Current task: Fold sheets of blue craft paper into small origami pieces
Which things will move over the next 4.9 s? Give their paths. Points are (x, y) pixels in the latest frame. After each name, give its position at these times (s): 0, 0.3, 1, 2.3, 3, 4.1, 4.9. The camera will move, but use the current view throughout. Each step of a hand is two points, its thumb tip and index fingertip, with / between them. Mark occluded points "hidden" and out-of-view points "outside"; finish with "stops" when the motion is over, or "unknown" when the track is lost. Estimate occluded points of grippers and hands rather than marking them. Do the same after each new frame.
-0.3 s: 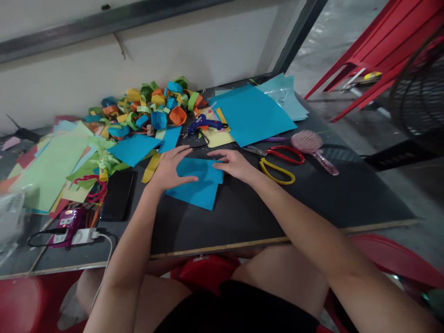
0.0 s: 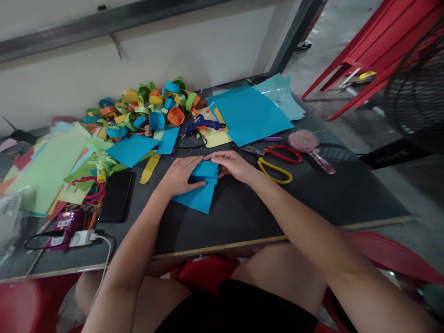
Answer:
blue craft paper sheet: (198, 187) (197, 186) (193, 181) (191, 169) (193, 172) (192, 179) (193, 179)
left hand: (206, 182)/(204, 157) (197, 172)/(207, 157) (189, 168)/(200, 159) (197, 176)/(202, 175) (207, 178)/(199, 177) (203, 174)/(198, 157) (197, 177)/(198, 165)
right hand: (209, 161)/(204, 161) (209, 161)/(205, 159) (208, 174)/(201, 158) (216, 162)/(207, 161) (209, 161)/(208, 162) (210, 163)/(207, 163) (210, 165)/(209, 166)

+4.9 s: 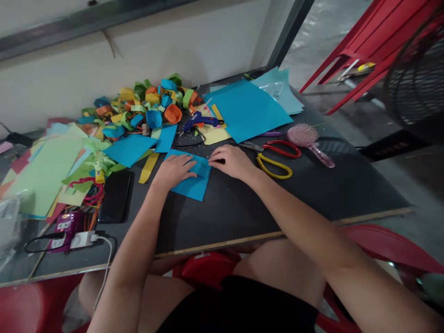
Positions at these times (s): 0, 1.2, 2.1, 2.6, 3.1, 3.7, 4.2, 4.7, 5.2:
left hand: (196, 175)/(196, 163) (191, 160)/(185, 156) (181, 159)/(178, 151) (181, 159)/(178, 151) (185, 162)/(177, 154) (185, 162)/(178, 154) (192, 165)/(180, 154) (189, 163)/(180, 153) (185, 163)/(180, 155)
right hand: (209, 163)/(208, 164) (210, 162)/(207, 162) (214, 169)/(206, 167) (212, 170)/(206, 168) (212, 169)/(207, 168) (209, 171)/(203, 172) (209, 173)/(204, 174) stops

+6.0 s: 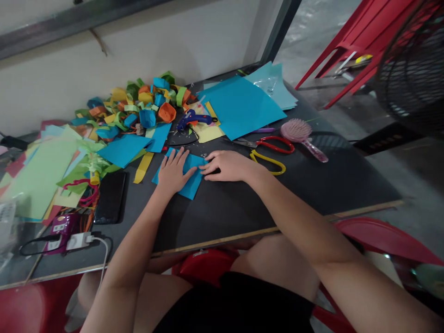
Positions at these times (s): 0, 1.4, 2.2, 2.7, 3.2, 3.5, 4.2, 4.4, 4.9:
blue craft paper sheet: (187, 179) (187, 175) (184, 157) (197, 158) (193, 160) (194, 160) (194, 154) stops
left hand: (192, 167)/(188, 151) (200, 178)/(188, 150) (202, 178)/(199, 156) (200, 174)/(207, 166) (177, 161)/(180, 161) (182, 164)/(185, 162) stops
right hand: (207, 177)/(201, 176) (199, 159)/(212, 173) (196, 156)/(203, 163) (208, 152)/(198, 143) (201, 161)/(190, 157) (206, 158)/(192, 156) (209, 158)/(202, 153) (214, 155)/(205, 156) (210, 160)/(204, 157)

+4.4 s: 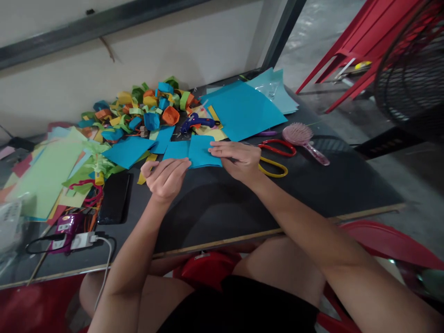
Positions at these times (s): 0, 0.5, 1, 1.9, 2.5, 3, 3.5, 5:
blue craft paper sheet: (198, 153) (196, 155) (194, 155) (197, 161) (194, 161) (213, 162) (203, 164) (197, 170)
narrow blue paper strip: hidden hidden hidden hidden hidden hidden (182, 150) (165, 169)
left hand: (185, 165)/(192, 164) (186, 164)/(189, 164) (189, 167)/(198, 160) (188, 162)/(192, 159) (185, 163)/(186, 157) (207, 168)/(197, 149) (182, 152)/(171, 146) unknown
right hand: (218, 156)/(210, 157) (215, 161)/(209, 158) (210, 162)/(202, 164) (206, 158)/(202, 159) (205, 160)/(200, 158) (229, 138)/(215, 137) (224, 141)/(212, 137) (220, 148)/(208, 146)

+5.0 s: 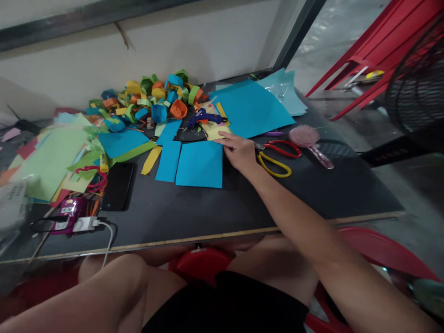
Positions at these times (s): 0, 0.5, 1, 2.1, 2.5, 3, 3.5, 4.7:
blue craft paper sheet: (201, 165) (201, 165) (201, 165) (199, 161) (191, 157) (195, 157) (193, 156) (191, 148)
narrow blue paper strip: (169, 161) (170, 159) (151, 142) (149, 136) stops
right hand: (225, 144)/(213, 141) (230, 140)/(219, 135) (224, 143)/(213, 140) (213, 151)/(213, 146) (211, 153)/(213, 129) (210, 149)/(225, 119) (211, 150)/(217, 141) (203, 162)/(205, 164)

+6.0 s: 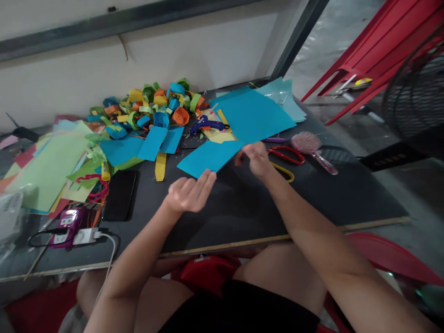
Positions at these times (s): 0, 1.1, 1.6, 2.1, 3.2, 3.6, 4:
blue craft paper sheet: (208, 157) (200, 149) (205, 150) (199, 144) (186, 142) (181, 142) (201, 149)
left hand: (207, 184)/(213, 177) (188, 156)/(186, 152) (199, 163)/(192, 155) (192, 157)/(189, 153) (200, 163)/(198, 174) (209, 166)/(205, 170) (212, 173)/(207, 180)
right hand: (238, 147)/(239, 163) (217, 156)/(216, 161) (219, 150)/(226, 160) (216, 154)/(220, 163) (210, 163)/(211, 168) (213, 161)/(210, 160) (210, 175)/(210, 175)

